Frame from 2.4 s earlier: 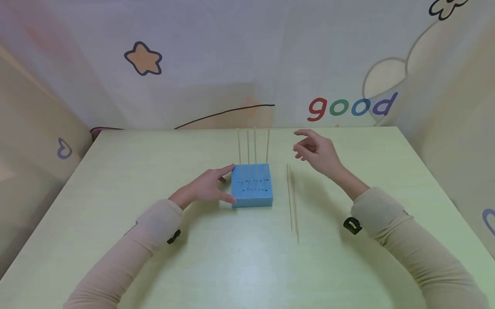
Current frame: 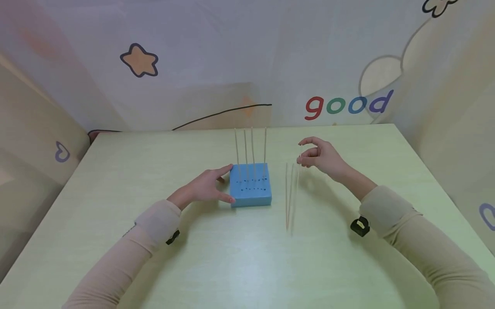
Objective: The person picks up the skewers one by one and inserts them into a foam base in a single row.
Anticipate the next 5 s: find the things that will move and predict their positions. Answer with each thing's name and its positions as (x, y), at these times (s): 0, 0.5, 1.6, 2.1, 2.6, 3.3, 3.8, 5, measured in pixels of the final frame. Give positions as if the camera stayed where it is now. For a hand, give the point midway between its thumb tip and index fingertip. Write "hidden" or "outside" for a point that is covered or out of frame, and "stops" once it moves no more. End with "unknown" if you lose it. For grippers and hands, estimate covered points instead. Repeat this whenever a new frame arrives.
thin wooden skewer: (297, 182) (297, 149) (277, 140) (272, 147) (270, 151) stops
right hand: (297, 152) (299, 126) (280, 120) (274, 128) (272, 133) (280, 133) (292, 158) (291, 173)

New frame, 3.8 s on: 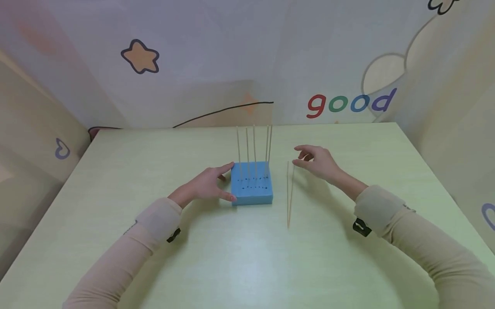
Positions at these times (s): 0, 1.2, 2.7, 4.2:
thin wooden skewer: (292, 195) (292, 193) (285, 140) (258, 156)
right hand: (294, 156) (292, 171) (294, 119) (263, 136)

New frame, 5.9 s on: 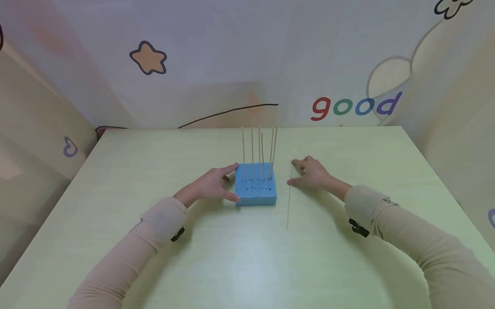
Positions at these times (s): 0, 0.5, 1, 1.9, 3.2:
thin wooden skewer: (289, 196) (291, 193) (299, 173) (273, 146) (244, 158)
right hand: (290, 170) (293, 167) (300, 144) (279, 129) (244, 141)

